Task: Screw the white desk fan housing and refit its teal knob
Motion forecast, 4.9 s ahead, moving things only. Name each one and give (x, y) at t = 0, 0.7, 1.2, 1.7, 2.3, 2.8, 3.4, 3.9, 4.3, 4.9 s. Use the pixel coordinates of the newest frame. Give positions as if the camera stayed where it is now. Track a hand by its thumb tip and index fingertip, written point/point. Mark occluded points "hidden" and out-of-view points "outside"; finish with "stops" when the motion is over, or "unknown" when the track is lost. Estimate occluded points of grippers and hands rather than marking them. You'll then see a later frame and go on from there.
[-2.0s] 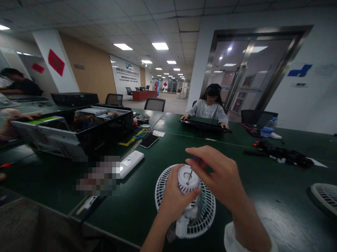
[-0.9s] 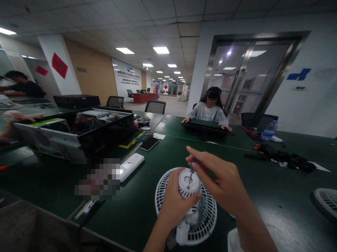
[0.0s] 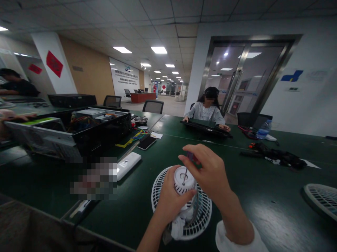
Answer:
right hand: (183, 156)/(182, 150) (184, 158)/(182, 154) (186, 157)/(181, 146) (191, 157)/(179, 143) (186, 158)/(182, 151) (190, 156)/(183, 146) (187, 160)/(183, 149) (190, 153)/(182, 142) (183, 156)/(181, 150) (191, 157)/(180, 147)

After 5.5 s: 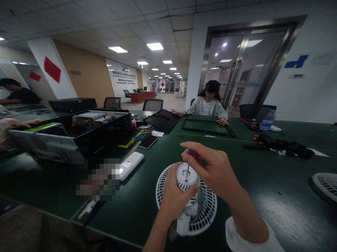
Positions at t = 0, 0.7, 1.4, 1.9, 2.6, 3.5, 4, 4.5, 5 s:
right hand: (186, 155)/(180, 147) (187, 159)/(178, 149) (189, 159)/(179, 142) (192, 159)/(178, 141) (186, 157)/(181, 145) (188, 158)/(182, 146) (189, 154)/(187, 148) (189, 150)/(191, 152) (187, 152)/(186, 147)

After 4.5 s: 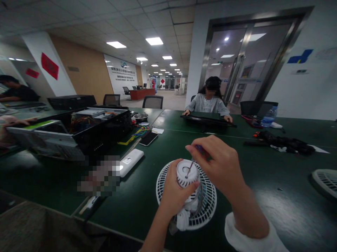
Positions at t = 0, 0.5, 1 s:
right hand: (189, 147)/(191, 149) (188, 148)/(186, 144) (191, 148)/(184, 141)

